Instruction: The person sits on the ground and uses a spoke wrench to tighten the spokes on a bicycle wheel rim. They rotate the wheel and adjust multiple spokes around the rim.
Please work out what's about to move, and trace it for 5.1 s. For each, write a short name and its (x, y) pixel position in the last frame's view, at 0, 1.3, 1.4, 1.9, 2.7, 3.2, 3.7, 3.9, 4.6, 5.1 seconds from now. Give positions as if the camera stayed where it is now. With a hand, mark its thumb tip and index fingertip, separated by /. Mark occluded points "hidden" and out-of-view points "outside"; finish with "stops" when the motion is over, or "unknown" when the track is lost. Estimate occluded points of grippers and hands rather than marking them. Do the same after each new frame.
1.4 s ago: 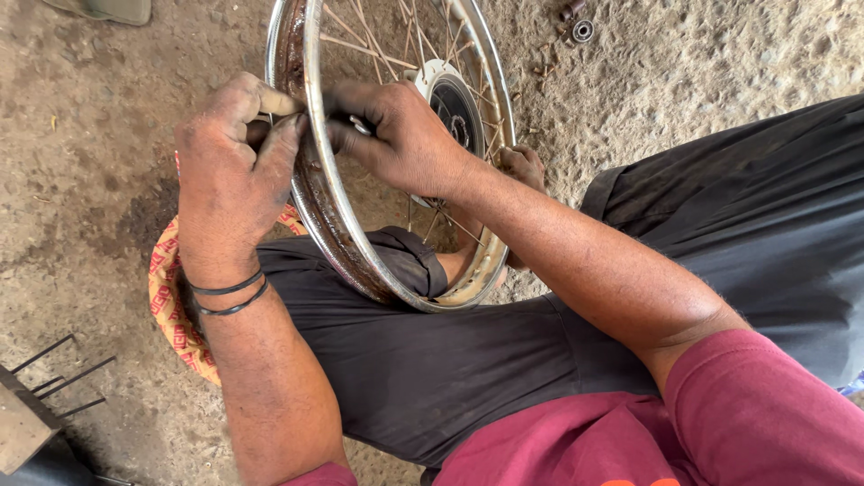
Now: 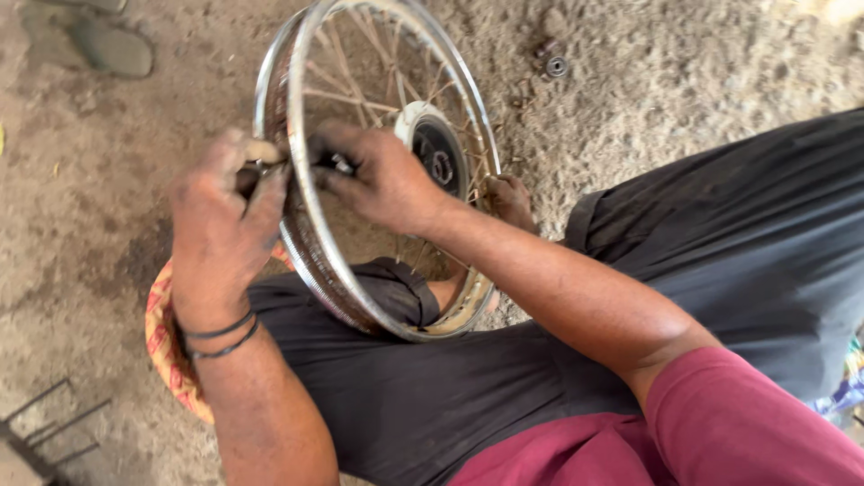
right hand: (314, 180)/(305, 158) (312, 188)/(302, 168) (312, 191)/(303, 169) (310, 187)/(308, 174) (313, 186)/(313, 167) (314, 188)/(316, 173) stops

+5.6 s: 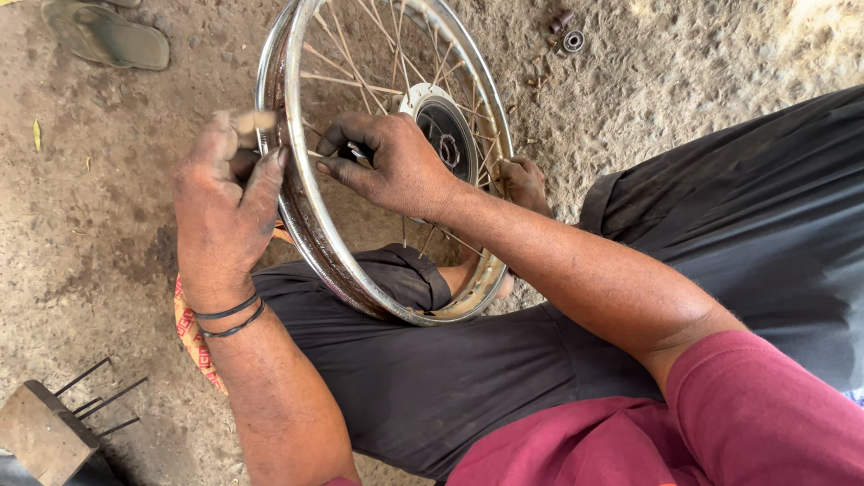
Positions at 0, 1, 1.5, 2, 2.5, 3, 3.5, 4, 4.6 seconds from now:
chrome spoked wheel: (385, 147) (386, 149) (386, 150) (386, 140) (386, 149) (386, 149) (377, 164) stops
flat metal spoke wrench: hidden hidden hidden hidden hidden hidden (499, 41) (359, 125) (342, 149)
small thin metal pin: (262, 142) (263, 144) (264, 145) (261, 145) (309, 117) hidden hidden hidden hidden
left hand: (279, 161)/(268, 133) (283, 154)/(274, 133) (281, 156)/(272, 133) (286, 141)/(265, 138) (331, 139)/(297, 127) (285, 92)/(274, 77) (261, 102)/(285, 104) stops
right hand: (321, 171)/(328, 156) (323, 170)/(331, 161) (325, 172)/(334, 162) (364, 218)/(384, 217) (317, 141)/(330, 130) (536, 108)/(547, 110) (501, 9)/(489, 41) (367, 90)/(359, 116) (324, 123)/(334, 134)

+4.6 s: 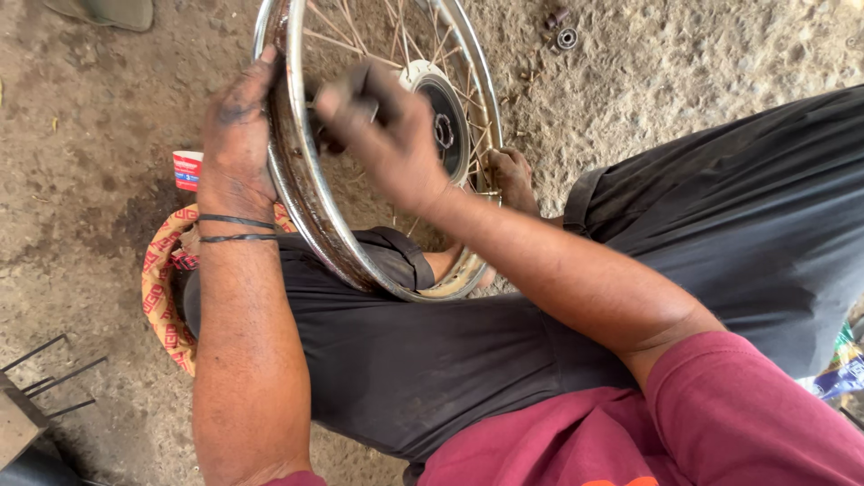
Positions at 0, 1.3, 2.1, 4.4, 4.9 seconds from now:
chrome spoked wheel: (379, 124) (371, 121) (400, 112) (388, 109) (395, 109)
flat metal spoke wrench: (346, 105) hidden (370, 72) (348, 55) (358, 29)
left hand: (259, 48)/(288, 66) (260, 54)/(299, 71) (279, 47)/(310, 66) (276, 51)/(309, 78) (296, 46)/(321, 66)

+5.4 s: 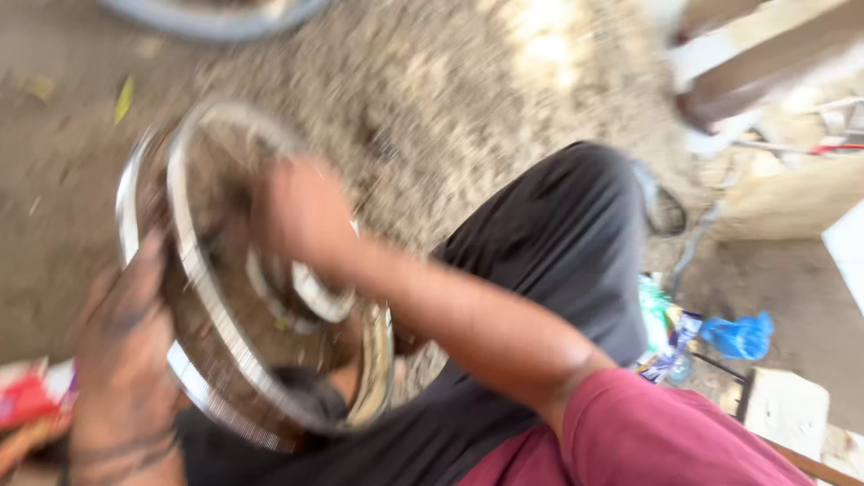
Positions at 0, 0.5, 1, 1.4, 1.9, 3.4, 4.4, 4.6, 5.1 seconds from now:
chrome spoked wheel: (257, 277) (271, 277) (270, 284) (276, 279) (275, 278) (262, 276) (265, 274) (259, 278) (269, 277)
flat metal spoke wrench: (209, 218) (242, 232) (227, 240) (231, 213) (232, 225) (222, 268) (225, 254) (210, 221) (216, 202)
left hand: (171, 265)/(151, 220) (159, 264)/(191, 273) (162, 284)/(184, 278) (163, 243)/(204, 249) (157, 243)/(185, 257) (127, 243)/(166, 248) (131, 245)/(158, 250) (132, 243)/(165, 239) (146, 241)/(185, 247)
right hand: (239, 199)/(258, 197) (223, 170)/(237, 191) (207, 159)/(208, 166) (222, 181)/(235, 185) (222, 207)/(244, 215) (236, 270)/(238, 263) (224, 252)/(237, 233) (215, 169)/(222, 162) (208, 182)/(222, 183)

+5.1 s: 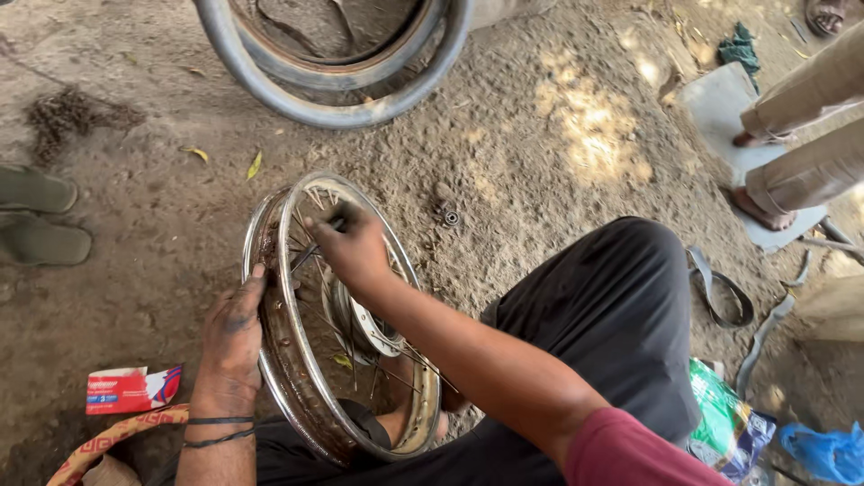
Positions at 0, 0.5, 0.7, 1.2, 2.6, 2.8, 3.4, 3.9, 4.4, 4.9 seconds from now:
flat metal spoke wrench: (312, 248) (318, 306) (327, 294) (320, 249) (312, 227) (328, 286) (320, 297) (322, 241) (319, 308) (313, 264)
right hand: (310, 231)/(319, 233) (310, 300)/(321, 300) (322, 299)/(331, 291) (316, 226)/(324, 228) (306, 239)/(310, 217) (316, 282)/(335, 277) (325, 314)/(337, 311) (311, 234)/(312, 223) (320, 303)/(341, 302) (313, 255)/(320, 255)

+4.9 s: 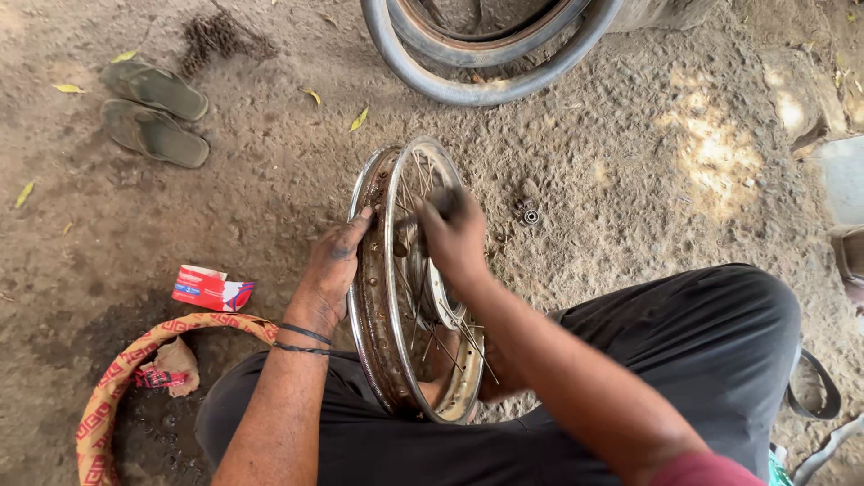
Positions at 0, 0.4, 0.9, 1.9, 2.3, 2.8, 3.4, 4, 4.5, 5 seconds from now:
chrome spoked wheel: (416, 281) (415, 282) (419, 283) (421, 283) (420, 281) (466, 321) (468, 324) (466, 324) (468, 321) (460, 324)
flat metal spoke wrench: (412, 220) (420, 248) (418, 271) (428, 235) (434, 221) (452, 161) (448, 162) (452, 159) stops
left hand: (363, 214)/(378, 229) (367, 216)/(383, 229) (370, 215)/(384, 226) (369, 216)/(384, 227) (363, 217)/(377, 217) (429, 254)/(449, 245) (460, 259)/(466, 258) (460, 256)/(466, 257) (462, 256)/(466, 263) (444, 262)/(448, 243)
right hand: (415, 212)/(419, 213) (414, 255)/(428, 259) (407, 247)/(422, 252) (430, 234)/(434, 236) (445, 240)/(442, 239) (460, 184)/(446, 180) (455, 189)/(445, 185) (458, 186)/(444, 182) (464, 183)/(451, 180) (464, 191)/(448, 174)

